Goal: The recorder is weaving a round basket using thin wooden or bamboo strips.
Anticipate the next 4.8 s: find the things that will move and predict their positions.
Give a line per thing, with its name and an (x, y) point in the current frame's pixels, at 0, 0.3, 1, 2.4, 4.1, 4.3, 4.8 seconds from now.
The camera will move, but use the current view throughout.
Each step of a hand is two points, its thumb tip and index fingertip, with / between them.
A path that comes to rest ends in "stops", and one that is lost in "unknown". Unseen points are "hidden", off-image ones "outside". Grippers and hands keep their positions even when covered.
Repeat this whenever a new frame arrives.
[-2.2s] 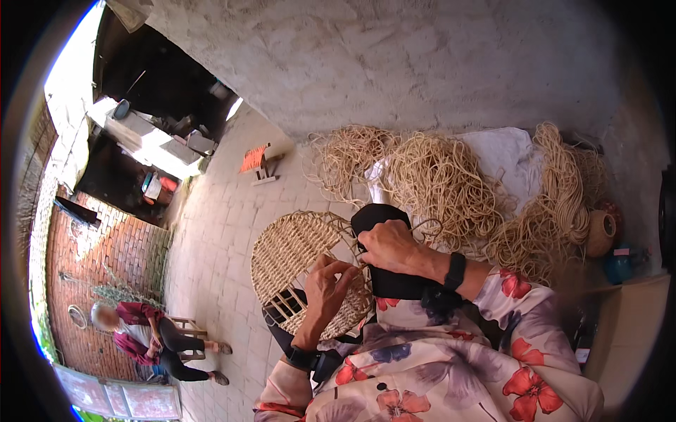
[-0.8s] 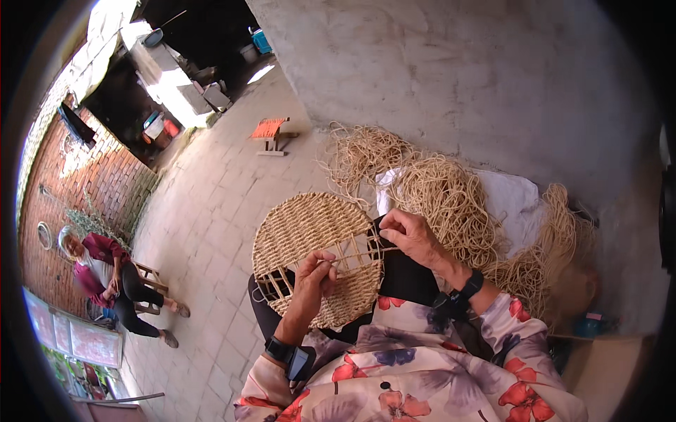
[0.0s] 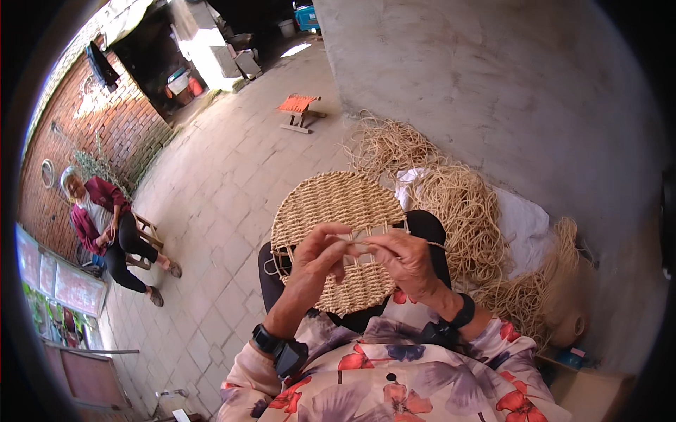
round woven basket: (339, 243) (338, 242) (339, 243) (339, 242) (338, 241) (326, 246) (338, 242)
thin straw weaving strands: (361, 244) (388, 241) (343, 258) (340, 267) (355, 255) (287, 253) (327, 259)
left hand: (339, 243)/(346, 231) (363, 246)/(373, 221) (296, 258)/(301, 254) (277, 258)/(287, 265) (330, 253)/(346, 226) (252, 260)/(250, 239) (304, 266)/(316, 232)
right hand: (374, 250)/(369, 240) (400, 244)/(404, 244) (405, 225)/(403, 225) (398, 261)/(390, 256) (365, 256)/(371, 254) (313, 248)/(309, 235) (339, 261)/(350, 265)

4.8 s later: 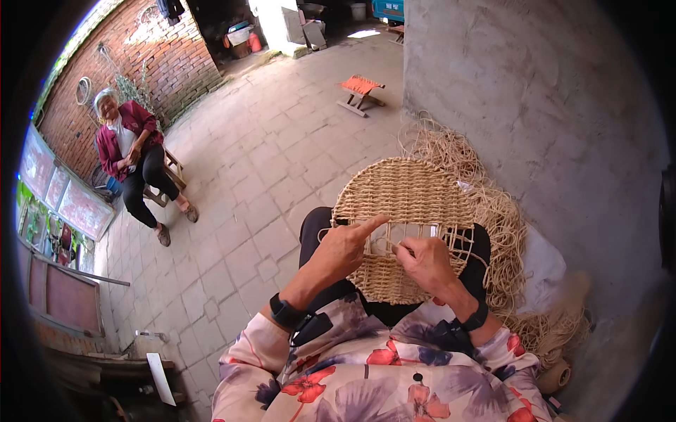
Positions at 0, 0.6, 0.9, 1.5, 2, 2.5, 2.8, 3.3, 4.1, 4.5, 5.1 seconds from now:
round woven basket: (402, 229) (392, 236) (387, 237) (404, 231) stops
thin straw weaving strands: (387, 244) (352, 225) (354, 224) (351, 245) (329, 245) (305, 248) (284, 250) (324, 250) (325, 254) (298, 259) (297, 257)
left hand: (360, 244)/(385, 214) (305, 223)/(314, 208) (314, 231)/(316, 221) (341, 253)/(341, 250) (310, 249)/(308, 248) (262, 236)/(258, 229) (209, 246)/(203, 229) (321, 249)/(320, 247) (308, 260)/(308, 257) (247, 249)/(240, 232) (213, 249)/(207, 238)
right hand: (398, 249)/(405, 255) (364, 222)/(364, 215) (375, 234)/(374, 229) (356, 248)/(355, 246) (465, 235)/(471, 219) (466, 235)/(460, 222) (467, 233)/(459, 218) (465, 236)/(460, 231) stops

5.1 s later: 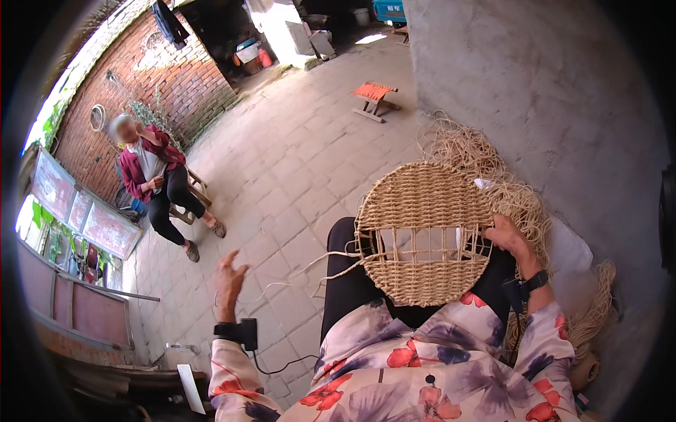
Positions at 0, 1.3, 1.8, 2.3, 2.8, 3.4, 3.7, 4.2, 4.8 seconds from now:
thin straw weaving strands: (325, 266) (406, 260) (410, 260) (389, 259) (361, 267) (369, 262) (375, 258) (376, 249) (380, 246)
left hand: (243, 262)/(237, 252) (403, 261)/(403, 261) (400, 263)/(402, 260) (379, 249)/(385, 243) (358, 277)/(358, 266) (356, 262)/(350, 257) (344, 281)/(347, 276) (366, 259)/(375, 255) (365, 257)/(369, 260)
right hand: (485, 233)/(483, 230) (486, 253)/(476, 248) (478, 259)/(467, 254) (458, 261)/(448, 260) (402, 262)/(395, 255) (368, 269)/(361, 260) (392, 250)/(400, 250) (397, 247)/(410, 249) (392, 246)/(406, 247)

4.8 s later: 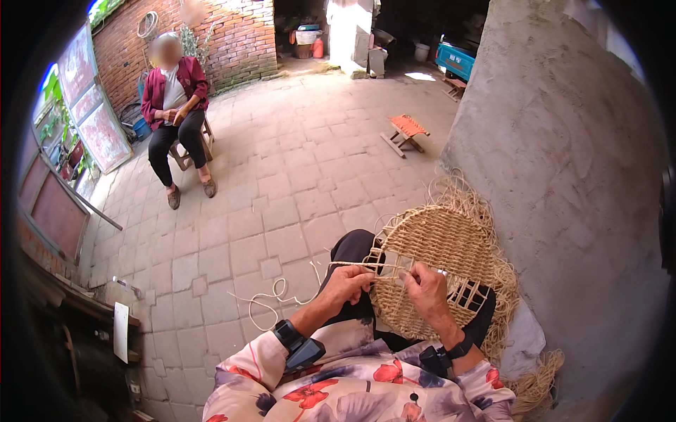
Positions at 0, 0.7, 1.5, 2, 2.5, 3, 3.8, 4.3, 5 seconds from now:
thin straw weaving strands: (380, 269) (379, 269) (370, 267) (368, 266) (374, 251) (379, 258) (358, 273) (352, 271) (358, 267)
left hand: (372, 274)/(374, 279) (379, 277)/(373, 278) (374, 274)/(381, 277) (374, 277)/(380, 277) (366, 274)/(366, 276) (365, 273)/(361, 275) (353, 267)/(359, 264) (346, 263)/(354, 264) (346, 262)/(354, 261)
right hand: (401, 274)/(412, 278) (400, 284)/(404, 281) (382, 274)/(385, 274) (381, 274)/(385, 275) (392, 242)/(395, 246) (406, 278)/(405, 278) (484, 272)/(479, 275) (480, 264)/(491, 243) (490, 268)/(492, 279)

